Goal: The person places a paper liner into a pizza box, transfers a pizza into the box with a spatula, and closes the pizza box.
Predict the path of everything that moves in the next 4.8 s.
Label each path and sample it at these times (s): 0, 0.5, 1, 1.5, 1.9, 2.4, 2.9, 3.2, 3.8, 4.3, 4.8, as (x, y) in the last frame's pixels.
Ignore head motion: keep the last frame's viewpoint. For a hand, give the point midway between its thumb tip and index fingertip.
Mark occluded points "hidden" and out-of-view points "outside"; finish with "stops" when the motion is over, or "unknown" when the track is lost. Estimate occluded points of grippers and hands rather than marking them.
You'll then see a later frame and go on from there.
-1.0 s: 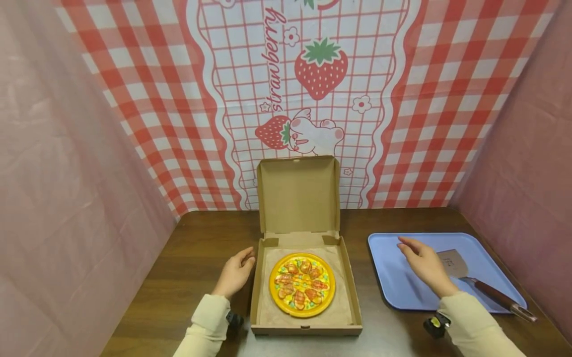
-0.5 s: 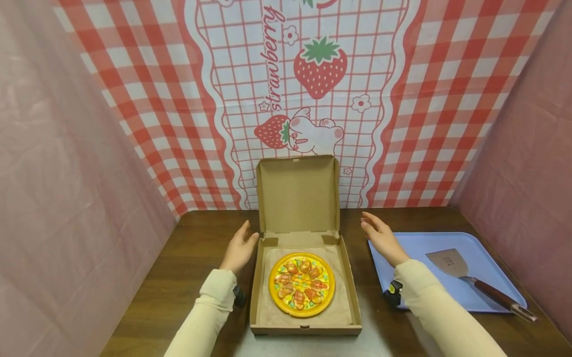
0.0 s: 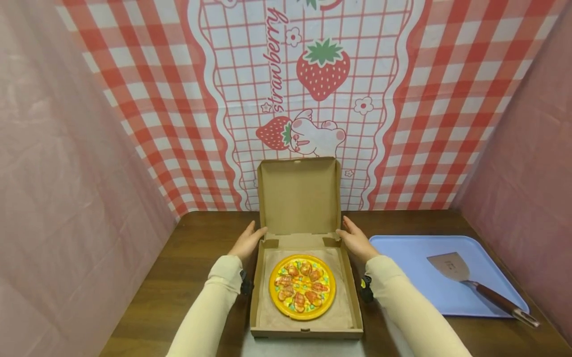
cardboard pizza box with hinged lid: (300, 200) (300, 199) (299, 198) (299, 202) (300, 211) (302, 218) (302, 231) (302, 241) (303, 250) (302, 253) (302, 258)
left hand: (265, 223) (270, 224) (266, 217) (262, 219) (262, 223) (260, 228) (261, 239) (263, 244) (259, 250) (256, 258) (263, 269)
right hand: (345, 222) (341, 223) (344, 219) (349, 217) (351, 219) (351, 225) (349, 232) (352, 239) (355, 248) (360, 252) (354, 267)

